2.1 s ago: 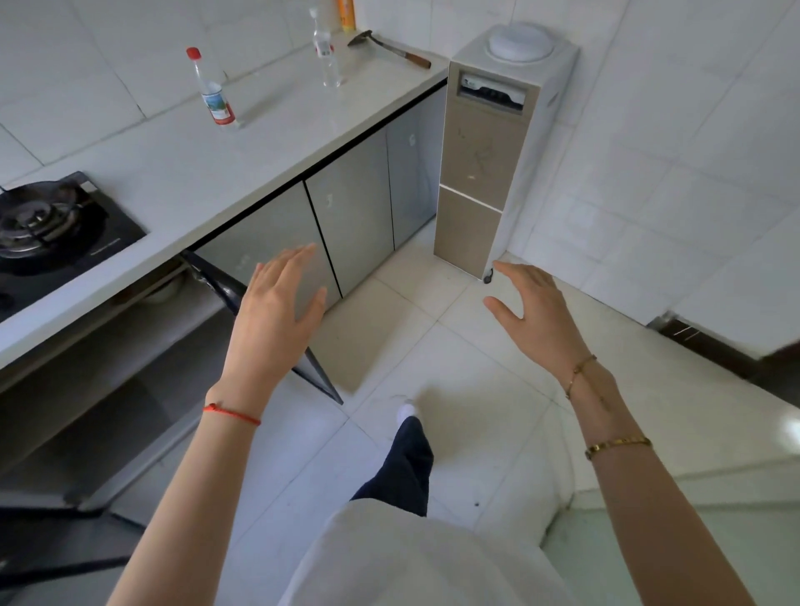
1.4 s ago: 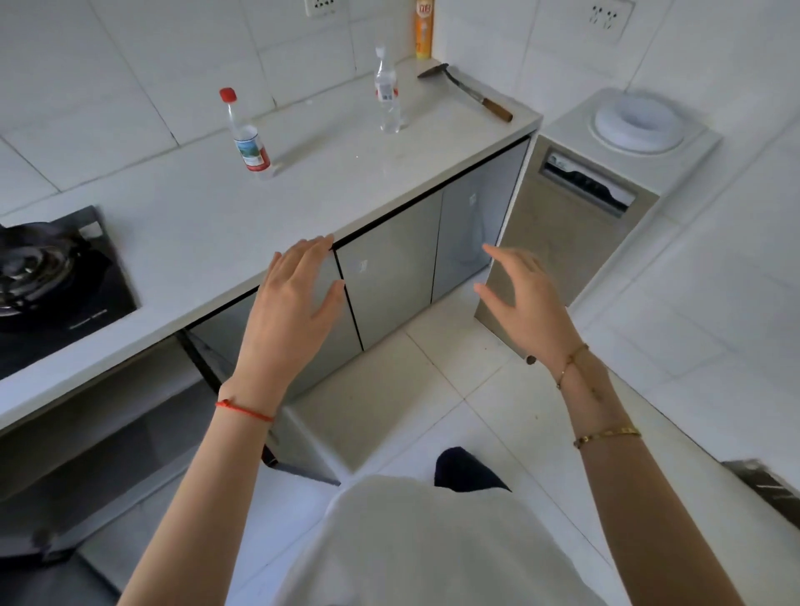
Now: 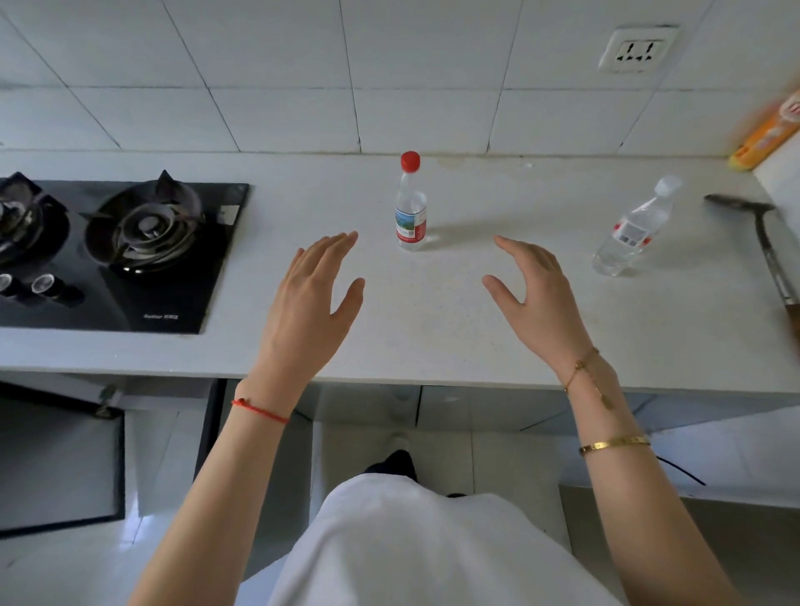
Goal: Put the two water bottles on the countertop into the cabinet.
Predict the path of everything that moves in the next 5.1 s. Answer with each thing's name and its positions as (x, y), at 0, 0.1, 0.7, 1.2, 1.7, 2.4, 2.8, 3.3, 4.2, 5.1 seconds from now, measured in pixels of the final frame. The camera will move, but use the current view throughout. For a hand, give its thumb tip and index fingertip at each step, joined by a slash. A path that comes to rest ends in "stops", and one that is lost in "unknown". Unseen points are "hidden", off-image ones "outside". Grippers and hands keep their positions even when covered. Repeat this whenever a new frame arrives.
small red-capped water bottle: (410, 206) (410, 206) (410, 206) (411, 215) (449, 219) (533, 247) (532, 285) (462, 411) outside outside
white-capped clear water bottle: (635, 230) (635, 230) (635, 230) (635, 230) (635, 230) (627, 242) (627, 256) (530, 336) outside outside
left hand: (356, 280)/(351, 235) (353, 265)/(350, 221) (385, 192)/(387, 152) (403, 178)/(423, 163) (455, 186)/(472, 164) (555, 219)/(565, 193) (556, 263)/(561, 232) (476, 406)/(471, 369) outside outside
right hand: (489, 276)/(499, 241) (483, 267)/(496, 233) (498, 239)/(514, 210) (529, 207)/(546, 180) (609, 188)/(632, 158) (668, 209)/(668, 191) (678, 239)/(671, 209) (574, 316)/(563, 297) outside outside

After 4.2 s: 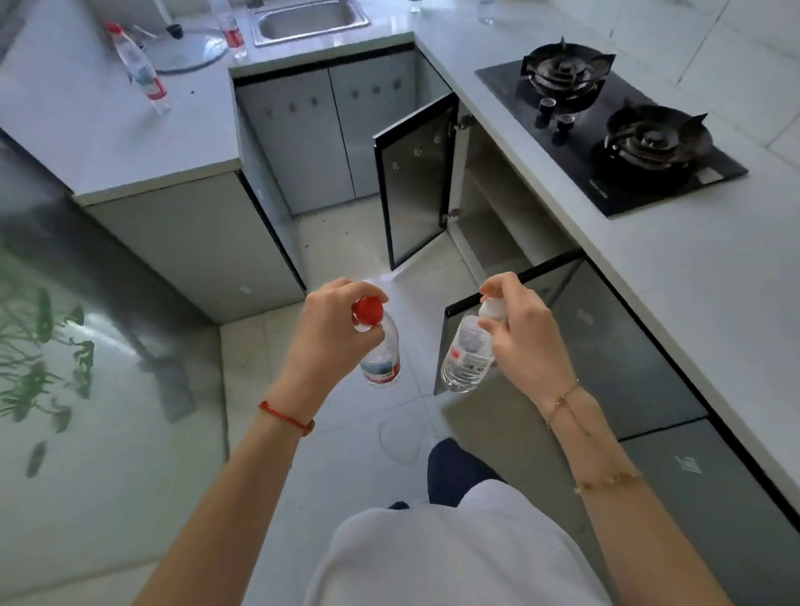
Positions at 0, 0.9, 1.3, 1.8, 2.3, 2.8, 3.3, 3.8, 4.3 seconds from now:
small red-capped water bottle: (378, 346) (333, 108) (364, 68) (416, 81) (449, 158) (459, 201) (463, 205) (462, 203) (454, 175)
white-capped clear water bottle: (471, 350) (380, 134) (398, 101) (435, 114) (459, 180) (467, 216) (470, 216) (468, 215) (462, 190)
left hand: (377, 327)/(384, 301) (338, 117)/(346, 101) (369, 83)/(381, 75) (417, 94)/(431, 89) (449, 166)/(458, 164) (460, 205)/(469, 201) (467, 206)/(474, 205) (468, 206)/(475, 202) (456, 185)/(464, 181)
right hand: (484, 319)/(483, 295) (393, 127)/(388, 115) (412, 101)/(411, 91) (446, 115)/(448, 109) (465, 183)/(467, 179) (472, 215)/(476, 213) (475, 214)/(478, 213) (472, 212)/(479, 209) (465, 195)/(473, 192)

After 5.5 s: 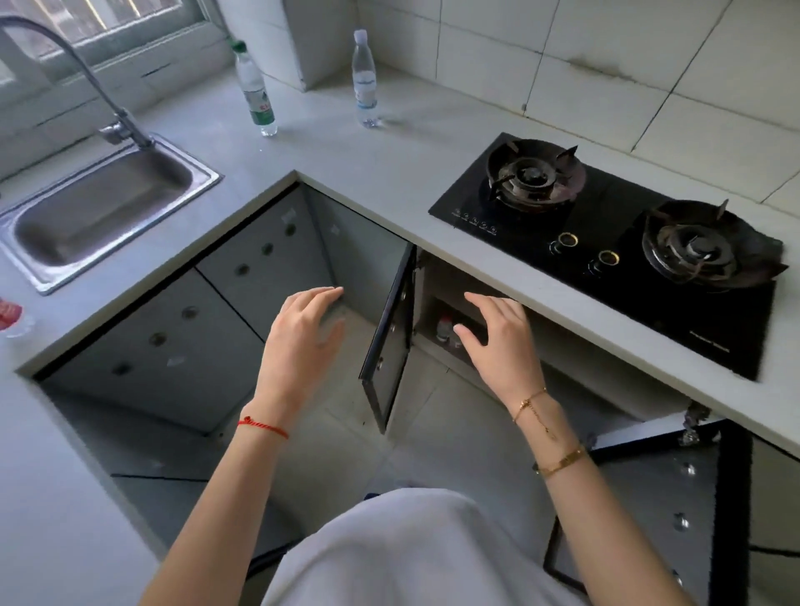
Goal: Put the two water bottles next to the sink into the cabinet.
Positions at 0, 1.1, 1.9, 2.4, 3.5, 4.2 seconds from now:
red-capped water bottle with red label: (10, 317) (10, 317) (10, 317) (10, 317) (5, 311) (43, 326)
left hand: (337, 323)/(338, 291) (12, 552)/outside outside outside outside outside
right hand: (459, 323)/(467, 291) (164, 374)/(141, 345) outside outside outside outside

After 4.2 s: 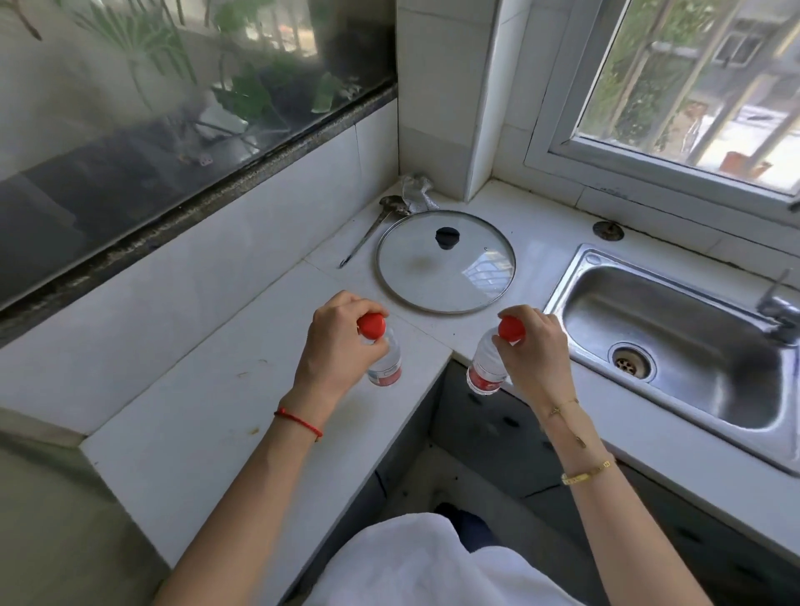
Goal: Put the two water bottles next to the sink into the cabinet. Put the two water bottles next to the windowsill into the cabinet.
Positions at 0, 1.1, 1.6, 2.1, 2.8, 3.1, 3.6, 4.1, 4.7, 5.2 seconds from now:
red-capped water bottle with red and blue label: (381, 354) outside outside outside outside outside outside outside outside hidden
red-capped water bottle with red label: (491, 359) outside outside outside outside outside outside outside outside hidden
left hand: (385, 339)/(383, 310) outside unknown
right hand: (501, 336)/(503, 314) outside unknown

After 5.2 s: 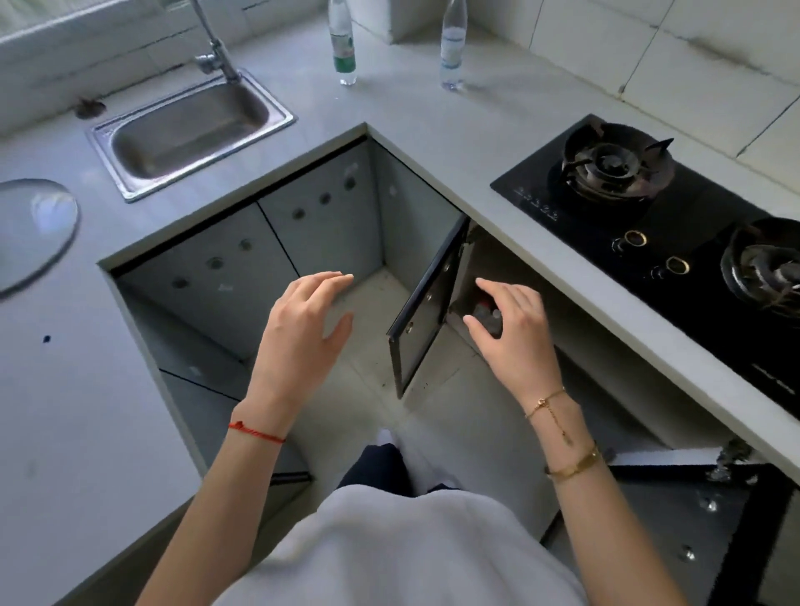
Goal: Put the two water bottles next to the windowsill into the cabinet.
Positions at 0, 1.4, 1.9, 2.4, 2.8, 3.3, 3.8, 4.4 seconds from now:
green-capped water bottle: (341, 42) (341, 42) (341, 42) (349, 45) (348, 49) (349, 48) (364, 54) (360, 70)
pale blue water bottle with lavender cap: (452, 45) (452, 45) (452, 45) (452, 45) (458, 58) (454, 62) (448, 82) (437, 117)
left hand: (346, 315)/(347, 279) (261, 51)/(265, 30) outside outside outside outside outside (343, 14)/outside
right hand: (468, 316)/(480, 280) (342, 75)/(354, 57) outside outside outside outside (441, 6)/outside (417, 43)/(421, 25)

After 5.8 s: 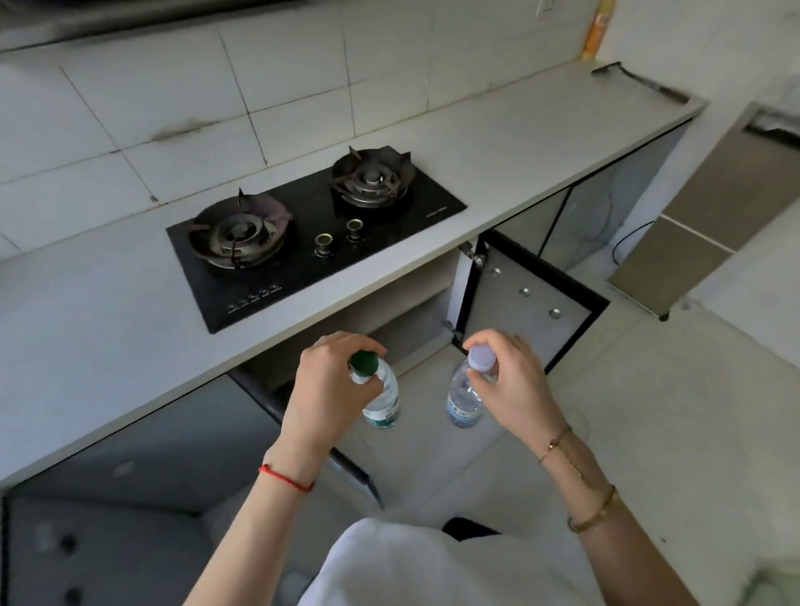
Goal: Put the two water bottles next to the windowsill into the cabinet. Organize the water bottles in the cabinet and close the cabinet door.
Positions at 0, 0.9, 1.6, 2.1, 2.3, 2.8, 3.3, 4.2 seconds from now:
green-capped water bottle: (378, 391) (453, 270) (422, 313) (412, 331) (412, 333) (415, 335) (427, 346) hidden
pale blue water bottle with lavender cap: (469, 390) (481, 274) (434, 308) (420, 325) (421, 327) (424, 328) (436, 328) hidden
left hand: (374, 381)/(384, 352) (446, 278)/(450, 264) (417, 317)/(419, 309) (406, 330)/(408, 324) (406, 332)/(407, 325) (412, 335)/(407, 323) (394, 365)/(383, 353) (386, 480)/(383, 491)
right hand: (478, 372)/(469, 351) (486, 268)/(481, 256) (436, 304)/(431, 299) (420, 321)/(415, 316) (420, 322)/(415, 318) (420, 324)/(416, 315) (407, 336)/(400, 325) (387, 448)/(368, 434)

